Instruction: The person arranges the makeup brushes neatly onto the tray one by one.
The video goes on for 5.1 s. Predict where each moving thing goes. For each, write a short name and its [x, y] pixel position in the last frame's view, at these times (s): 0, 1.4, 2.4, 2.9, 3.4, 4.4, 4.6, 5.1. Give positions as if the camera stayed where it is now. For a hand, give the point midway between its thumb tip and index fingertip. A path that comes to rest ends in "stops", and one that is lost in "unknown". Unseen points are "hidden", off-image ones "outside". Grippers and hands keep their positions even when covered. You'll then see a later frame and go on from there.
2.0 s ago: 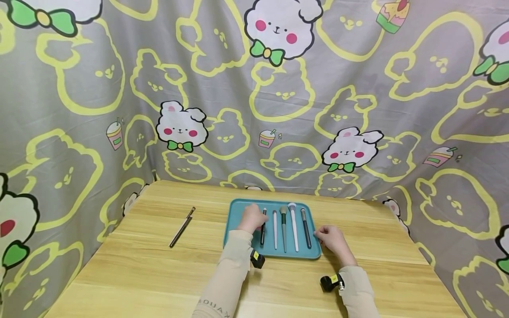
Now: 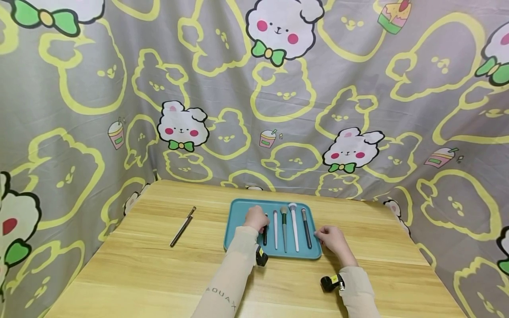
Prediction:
left hand: [267, 224] [266, 224] [266, 224] [267, 224] [266, 224] [263, 218] [262, 215] [254, 211]

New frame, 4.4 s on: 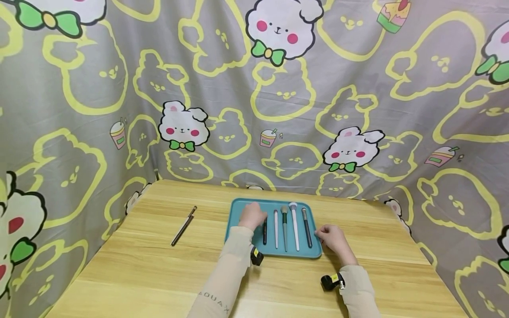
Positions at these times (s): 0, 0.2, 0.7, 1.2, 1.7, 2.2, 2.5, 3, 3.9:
left hand: [263, 217] [262, 215] [254, 210] [242, 205] [217, 204] [200, 212] [193, 216] [188, 223] [184, 226]

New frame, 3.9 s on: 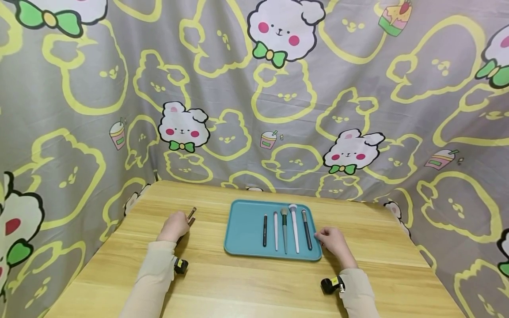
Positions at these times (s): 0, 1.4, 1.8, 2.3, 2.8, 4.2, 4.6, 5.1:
thicker black makeup brush: [185, 230] [188, 228] [189, 226] [192, 221] [204, 218] [239, 219] [247, 222] [252, 225]
left hand: [184, 227] [192, 223] [192, 219] [193, 217] [204, 214] [237, 215] [245, 219] [251, 221]

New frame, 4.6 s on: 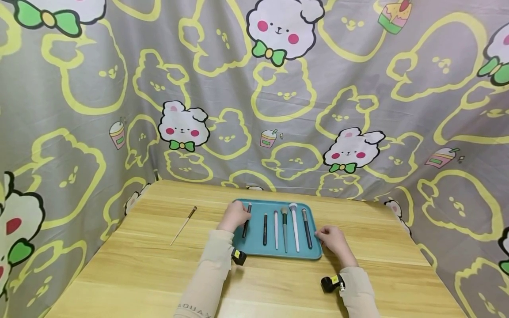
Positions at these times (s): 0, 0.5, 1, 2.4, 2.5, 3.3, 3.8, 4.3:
thicker black makeup brush: [247, 221] [251, 224] [253, 228] stops
left hand: [245, 218] [251, 221] [253, 223] stops

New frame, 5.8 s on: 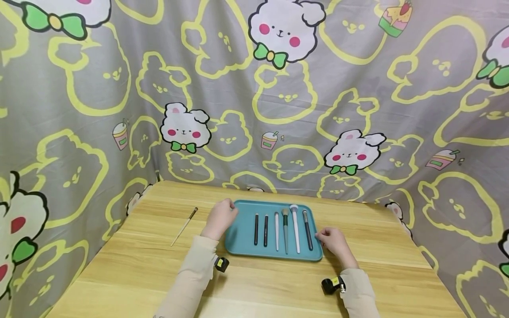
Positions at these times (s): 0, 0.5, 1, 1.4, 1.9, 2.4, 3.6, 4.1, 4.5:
left hand: [235, 210] [220, 211] [204, 210] [195, 214] [189, 216] [187, 223] [188, 222] [189, 219] [191, 215]

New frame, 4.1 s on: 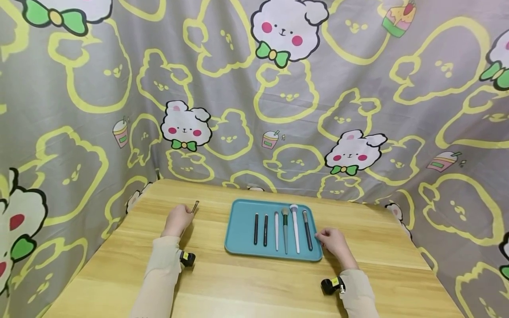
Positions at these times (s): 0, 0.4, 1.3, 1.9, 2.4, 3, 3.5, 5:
thin pale-handled makeup brush: [188, 221] [190, 218] [214, 213] [235, 216] [243, 220] [245, 225] stops
left hand: [189, 218] [191, 214] [217, 208] [235, 210] [243, 216] [245, 221] stops

